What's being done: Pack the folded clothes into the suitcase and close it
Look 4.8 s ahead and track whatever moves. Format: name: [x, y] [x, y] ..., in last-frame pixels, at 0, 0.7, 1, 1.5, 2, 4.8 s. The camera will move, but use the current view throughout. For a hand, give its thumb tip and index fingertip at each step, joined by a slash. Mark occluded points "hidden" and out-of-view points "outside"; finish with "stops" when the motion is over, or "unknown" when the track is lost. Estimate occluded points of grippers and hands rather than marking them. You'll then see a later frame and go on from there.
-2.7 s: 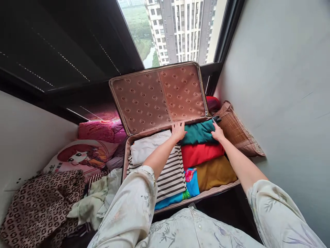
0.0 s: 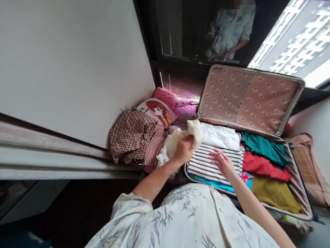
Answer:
cream folded garment: [181, 140] [213, 161] [212, 161] [216, 159] [216, 168] [214, 170]
left hand: [195, 144]/[196, 140] [199, 159]/[198, 147] [195, 160]/[197, 154] [198, 165]/[198, 154] [194, 177]/[203, 169] unknown
right hand: [218, 152]/[213, 150] [226, 166]/[227, 154] [225, 165]/[226, 163] [232, 159]/[234, 158] [233, 179]/[231, 173] [243, 161]/[227, 152]

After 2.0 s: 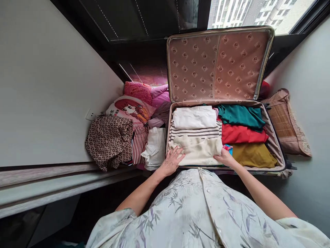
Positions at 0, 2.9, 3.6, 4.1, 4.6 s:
red and white striped garment: [139, 144] hidden [252, 153] [248, 154] [247, 155]
right hand: [214, 155]/[214, 150] [212, 139]/[201, 133] [271, 159]/[276, 152] [253, 158]/[256, 147] [242, 154]/[245, 142]

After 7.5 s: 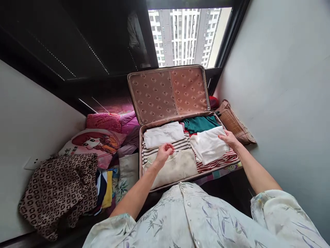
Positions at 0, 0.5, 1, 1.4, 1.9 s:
white silky garment: [209, 145] [197, 131] [177, 144] [166, 150] [177, 142]
left hand: [174, 148]/[173, 148] [190, 145]/[189, 145] unknown
right hand: [217, 136]/[217, 132] [199, 125]/[196, 125] [192, 134]/[193, 132] [185, 165]/[177, 156] [201, 137]/[201, 137]

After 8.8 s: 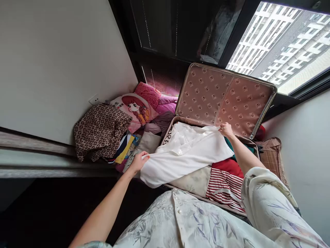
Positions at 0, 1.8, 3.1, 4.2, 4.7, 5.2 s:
white silky garment: [186, 155] [207, 151] [208, 168] [206, 169] [206, 169] [198, 166]
left hand: [151, 156]/[149, 157] [150, 137]/[146, 138] [157, 166]/[163, 166] [159, 171]/[161, 169] [159, 154]/[156, 154] [165, 157]/[165, 156]

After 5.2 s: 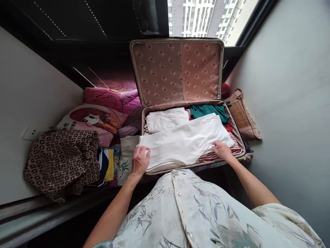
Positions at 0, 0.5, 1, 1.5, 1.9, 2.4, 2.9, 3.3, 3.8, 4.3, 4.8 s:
white silky garment: [183, 143] [184, 142] [185, 142] [190, 140] [194, 140] [204, 138] [205, 138] [205, 136] [205, 137] [206, 137] [203, 139]
left hand: [149, 151]/[149, 150] [183, 160]/[183, 162] [185, 163]/[185, 160] [143, 152]/[141, 155] [157, 140]/[155, 140] [170, 138]/[169, 139] [174, 141]/[169, 138] [175, 138]/[172, 136] [180, 139]/[178, 141] [175, 137]/[178, 133] [175, 134]/[175, 132]
right hand: [214, 147]/[213, 147] [232, 142]/[232, 142] [229, 142]/[228, 141] [223, 144]/[222, 143] [225, 143]/[224, 143] [227, 148]/[226, 149] [192, 140]/[192, 135] [204, 145]/[199, 141] [198, 150]/[198, 137] [199, 142]/[200, 133] [200, 141]/[203, 135]

